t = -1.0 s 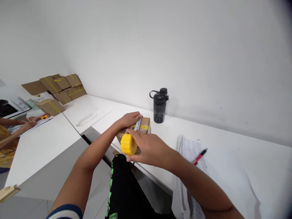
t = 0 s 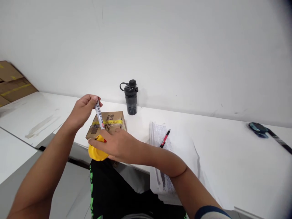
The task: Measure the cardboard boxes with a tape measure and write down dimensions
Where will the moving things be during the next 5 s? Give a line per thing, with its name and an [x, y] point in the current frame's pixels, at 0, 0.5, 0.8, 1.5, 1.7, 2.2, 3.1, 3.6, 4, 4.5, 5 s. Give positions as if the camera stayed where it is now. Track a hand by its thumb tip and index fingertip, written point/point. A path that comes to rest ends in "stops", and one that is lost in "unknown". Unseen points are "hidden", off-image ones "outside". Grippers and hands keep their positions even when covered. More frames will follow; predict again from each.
yellow tape measure: [98, 150] [173, 201] [174, 177] [161, 127] [159, 128] [158, 128] [160, 128] [157, 126] stops
red and black pen: [165, 139] [165, 139] [165, 139] [165, 137] [168, 131] [202, 155] [197, 153] [197, 152] [197, 151] [196, 150] [201, 151]
left hand: [98, 97]/[100, 102] [137, 159]/[139, 152] [162, 159]/[160, 162] [166, 128]/[157, 121] [162, 130]/[155, 123] [163, 131]/[155, 122] [162, 127]/[159, 119] [159, 124]/[157, 118] stops
right hand: [106, 152]/[90, 141] outside/[151, 173] [186, 196]/[174, 164] [174, 131]/[167, 126] [180, 130]/[175, 127] [181, 146]/[175, 150] [176, 147]/[189, 157] [176, 147]/[191, 157] [177, 146]/[190, 157] [177, 146]/[190, 157] [179, 142]/[181, 146]

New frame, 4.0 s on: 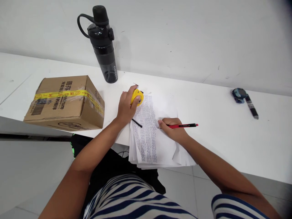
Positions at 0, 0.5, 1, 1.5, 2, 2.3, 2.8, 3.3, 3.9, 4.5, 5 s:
yellow tape measure: [137, 97] [137, 97] [138, 99] [139, 98] [110, 152] [10, 142] [93, 94] [79, 101] [48, 138] [33, 168] [42, 152]
red and black pen: [179, 126] [179, 125] [183, 125] [154, 104] stops
left hand: [139, 96]/[138, 87] [139, 96]/[136, 84] [139, 96]/[137, 85] [140, 97]/[139, 86] [100, 171]/[71, 147] unknown
right hand: [157, 121]/[169, 130] [158, 121]/[169, 130] [161, 115]/[162, 119] [166, 114]/[167, 101] [113, 164]/[106, 127] [50, 139]/[15, 125] [88, 104]/[83, 92] [71, 116]/[53, 88] [18, 175]/[16, 124] outside [17, 189]/[11, 144]

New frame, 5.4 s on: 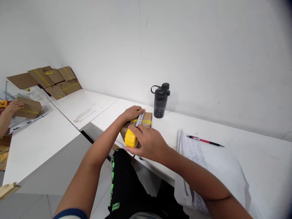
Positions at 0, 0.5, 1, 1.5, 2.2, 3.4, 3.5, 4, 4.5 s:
yellow tape measure: [131, 138] [145, 129] [169, 110] [171, 104] [128, 119] [163, 123] [165, 123] [170, 125] [169, 123]
small cardboard box with yellow tape: [137, 126] [137, 126] [137, 126] [133, 127] [144, 132] stops
left hand: [147, 110]/[141, 116] [150, 93]/[145, 97] [167, 90]/[163, 82] [132, 116]/[131, 109] [129, 129]/[130, 120] [131, 128]/[132, 123] [131, 127]/[132, 122] [130, 126]/[133, 121] [131, 124]/[133, 122]
right hand: [126, 147]/[129, 128] [142, 139]/[139, 130] [158, 116]/[179, 95] [162, 107]/[169, 98] [122, 125]/[122, 120] [161, 128]/[157, 124] [164, 128]/[158, 124] [168, 129]/[163, 125] [168, 129]/[163, 125]

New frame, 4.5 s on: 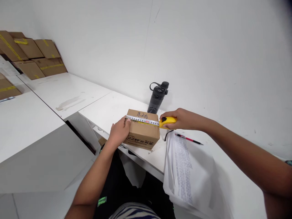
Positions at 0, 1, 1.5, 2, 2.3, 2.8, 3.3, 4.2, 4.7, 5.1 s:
yellow tape measure: [167, 121] [167, 123] [166, 122] [181, 124] [209, 153] [196, 160] [196, 163] [180, 142] stops
red and black pen: [189, 139] [189, 139] [189, 139] [189, 139] [189, 139] [189, 139] [189, 139] [189, 136] [232, 170] [220, 176]
left hand: [129, 118]/[130, 117] [128, 115]/[125, 114] [128, 114]/[125, 113] [118, 119]/[118, 114] [135, 146]/[136, 144] [197, 167]/[190, 150] [197, 170]/[197, 155] [183, 145]/[179, 136] [182, 147]/[179, 139] [181, 147]/[178, 138]
right hand: [167, 127]/[161, 122] [167, 126]/[160, 122] [165, 128]/[164, 118] [176, 129]/[183, 119] [200, 153]/[214, 145] [201, 164]/[201, 155] [199, 172]/[201, 157] [202, 141]/[200, 136] [211, 150]/[205, 156] [199, 159]/[203, 171]

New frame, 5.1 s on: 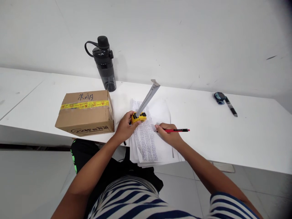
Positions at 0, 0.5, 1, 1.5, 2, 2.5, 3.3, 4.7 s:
yellow tape measure: [139, 117] [139, 117] [139, 117] [139, 117] [139, 117] [139, 117] [139, 117] [80, 140]
red and black pen: [172, 130] [171, 130] [172, 130] [173, 130] [173, 131] [173, 130] [174, 130] [143, 118]
left hand: [139, 121]/[136, 113] [140, 121]/[136, 113] [140, 122]/[136, 113] [140, 122]/[136, 113] [140, 122]/[136, 113] [140, 121]/[136, 114] [140, 122]/[136, 113] [72, 159]/[67, 137]
right hand: [155, 126]/[159, 134] [155, 126]/[163, 135] [155, 126]/[162, 135] [156, 126]/[165, 134] [156, 126]/[165, 135] [156, 126]/[166, 135] [156, 126]/[166, 134] [94, 142]/[76, 134]

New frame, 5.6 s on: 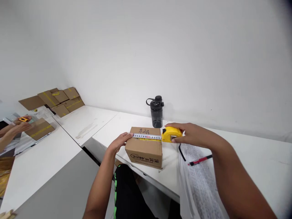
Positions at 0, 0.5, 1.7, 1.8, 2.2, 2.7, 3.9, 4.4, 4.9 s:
yellow tape measure: [172, 134] [169, 135] [142, 158] [142, 158] [142, 159] [159, 140] [160, 124] [126, 134] [131, 132]
small cardboard box with yellow tape: [145, 147] [145, 147] [145, 147] [145, 147] [145, 147] [142, 143] [136, 146] stops
left hand: [132, 134]/[131, 138] [132, 130]/[129, 136] [150, 128]/[146, 131] [150, 128]/[146, 131] [149, 128]/[146, 131] [140, 123]/[137, 128] [117, 139]/[118, 134] [130, 141]/[126, 132] [129, 140]/[124, 132]
right hand: [175, 138]/[166, 129] [169, 141]/[162, 128] [129, 169]/[137, 149] [130, 169]/[137, 149] [132, 168]/[135, 151] [155, 138]/[153, 130] [161, 120]/[155, 122] [124, 137]/[118, 132] [129, 136]/[123, 132]

